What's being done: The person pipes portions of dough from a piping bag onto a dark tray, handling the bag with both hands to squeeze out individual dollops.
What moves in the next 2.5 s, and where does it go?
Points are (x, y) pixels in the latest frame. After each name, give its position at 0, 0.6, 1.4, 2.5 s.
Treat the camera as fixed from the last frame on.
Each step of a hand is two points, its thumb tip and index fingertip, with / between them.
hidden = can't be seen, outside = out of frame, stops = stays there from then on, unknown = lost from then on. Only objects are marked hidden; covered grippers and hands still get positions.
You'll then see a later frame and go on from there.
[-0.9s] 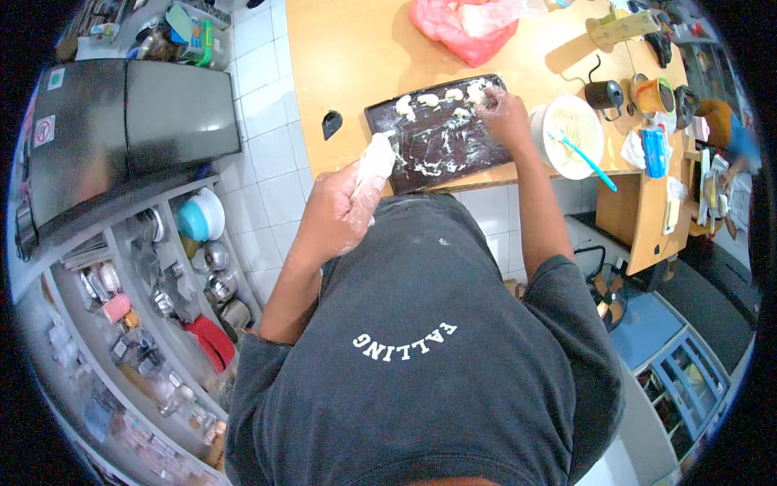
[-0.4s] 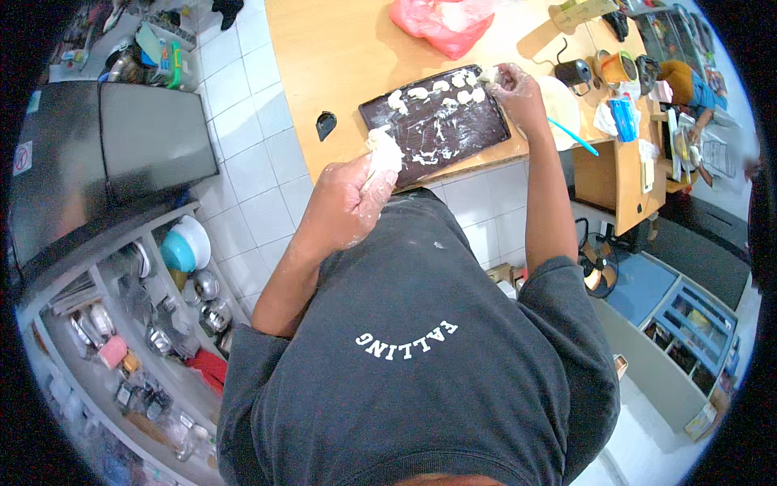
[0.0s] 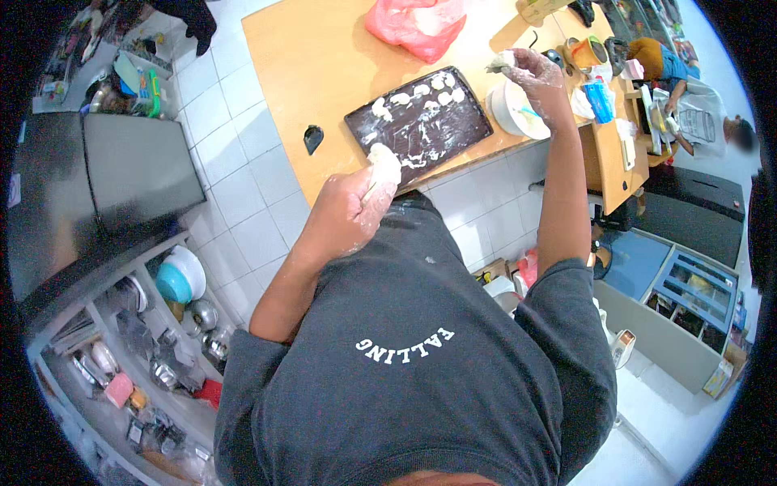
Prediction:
dough-filled piping bag: (381, 171) (376, 161) (362, 145) (534, 116)
small metal piping nozzle: (499, 63) (514, 59) (455, 117) (525, 84)
left hand: (393, 188)/(382, 193) (385, 175)/(378, 180) (374, 159)/(362, 167) (544, 121)/(534, 125)
right hand: (506, 67)/(506, 58) (524, 57)/(527, 30) (457, 118)/(463, 102) (524, 88)/(526, 84)

